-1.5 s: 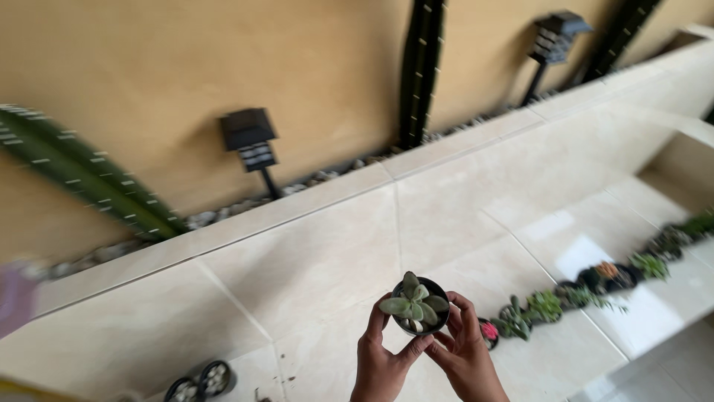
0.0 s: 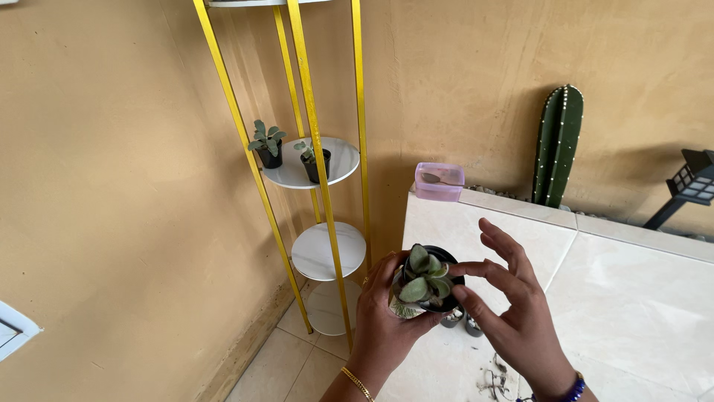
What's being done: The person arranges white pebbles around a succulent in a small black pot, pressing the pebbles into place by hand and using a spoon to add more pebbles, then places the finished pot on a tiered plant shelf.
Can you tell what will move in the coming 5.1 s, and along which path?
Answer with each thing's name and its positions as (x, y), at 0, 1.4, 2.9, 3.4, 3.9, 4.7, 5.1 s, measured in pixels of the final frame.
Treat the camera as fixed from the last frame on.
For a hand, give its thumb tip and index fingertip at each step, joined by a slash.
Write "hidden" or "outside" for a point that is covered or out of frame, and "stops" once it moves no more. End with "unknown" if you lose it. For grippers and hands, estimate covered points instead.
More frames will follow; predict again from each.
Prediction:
small black pot with succulent: (428, 279) (397, 197) (391, 173) (405, 157) (416, 160) (412, 161) (418, 161)
metal spoon: (443, 182) (443, 182) (467, 173) (488, 106) (474, 91) (474, 79) (466, 74)
left hand: (451, 309)/(414, 258) (407, 214)/(396, 191) (402, 188)/(390, 169) (413, 168)/(407, 152) (424, 180)/(411, 148) stops
right hand: (454, 294)/(452, 269) (472, 204)/(479, 202) (504, 171)/(494, 174) (546, 97)/(531, 103) (546, 67)/(528, 79) (543, 50)/(527, 64) (533, 45)/(517, 60)

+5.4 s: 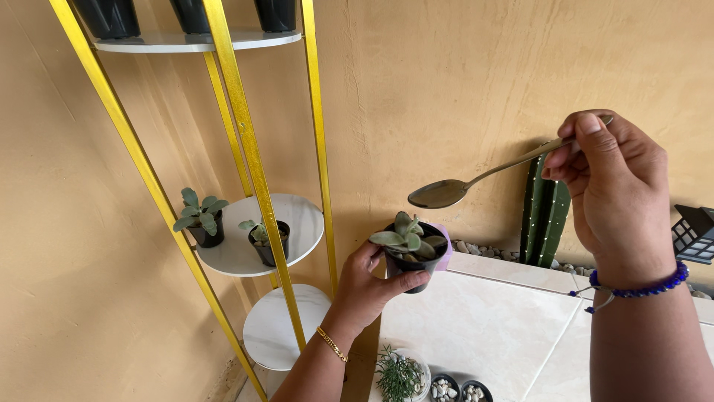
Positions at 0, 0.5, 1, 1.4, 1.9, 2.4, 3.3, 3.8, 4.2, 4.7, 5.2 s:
small black pot with succulent: (413, 252) (408, 251) (404, 248) (402, 246) (396, 243) (391, 241) (390, 253) stops
metal spoon: (505, 166) (510, 176) (505, 173) (506, 171) (471, 223) (459, 240) (483, 195) (469, 189) (474, 185) (494, 185) (488, 185)
left hand: (426, 278)/(409, 235) (416, 279)/(402, 237) (416, 281)/(401, 229) (412, 279)/(397, 230) (410, 264)/(396, 235) (407, 261)/(390, 235) (410, 266)/(390, 246) (411, 268)/(391, 247) (406, 269)/(387, 246) (402, 288)/(387, 239) (403, 290)/(390, 240)
right hand: (589, 118)/(565, 133) (581, 124)/(556, 142) (571, 121)/(549, 139) (580, 125)/(557, 142) (500, 204)/(491, 209) (479, 223)/(475, 228) (548, 171)/(532, 179) (526, 149)/(505, 162) (536, 143)/(514, 155) (561, 144)/(538, 154) (548, 147)/(532, 155)

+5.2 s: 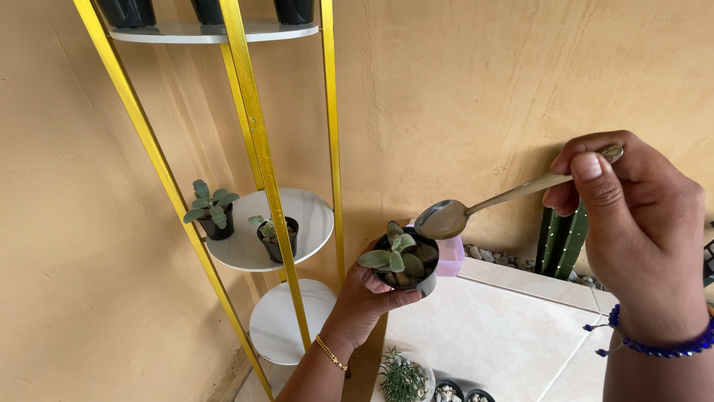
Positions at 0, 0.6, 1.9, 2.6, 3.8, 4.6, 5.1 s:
small black pot with succulent: (405, 261) (406, 260) (419, 253) (412, 253) (407, 278) (407, 278) (403, 274)
metal spoon: (513, 193) (514, 201) (467, 247) (466, 249) (483, 214) (479, 205) (512, 209)
left hand: (415, 297)/(402, 242) (417, 297)/(403, 240) (439, 286)/(406, 237) (432, 282)/(405, 237) (415, 284)/(408, 264) (415, 283)/(408, 265) (409, 309)/(397, 252)
right hand: (585, 155)/(564, 163) (581, 174)/(561, 178) (497, 241)/(488, 242) (497, 240)/(487, 243) (552, 177)/(530, 185) (541, 170)/(517, 178) (593, 173)/(566, 177)

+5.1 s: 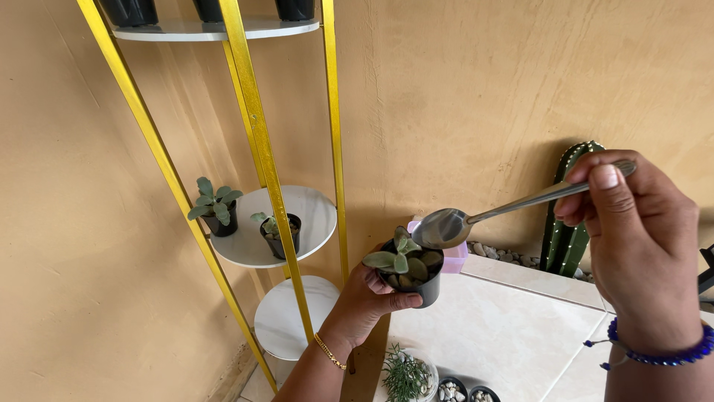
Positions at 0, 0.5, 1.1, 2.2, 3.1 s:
small black pot with succulent: (409, 270) (403, 283) (398, 298) (391, 279) (392, 282)
metal spoon: (520, 204) (500, 226) (474, 238) (495, 203) (480, 203)
left hand: (416, 304)/(404, 248) (411, 330)/(404, 251) (395, 351)/(404, 265) (388, 313)/(388, 256) (388, 308)/(390, 264)
right hand: (603, 168)/(575, 173) (557, 209)/(540, 214) (500, 225)/(494, 230) (578, 171)/(559, 183) (536, 164)/(518, 178)

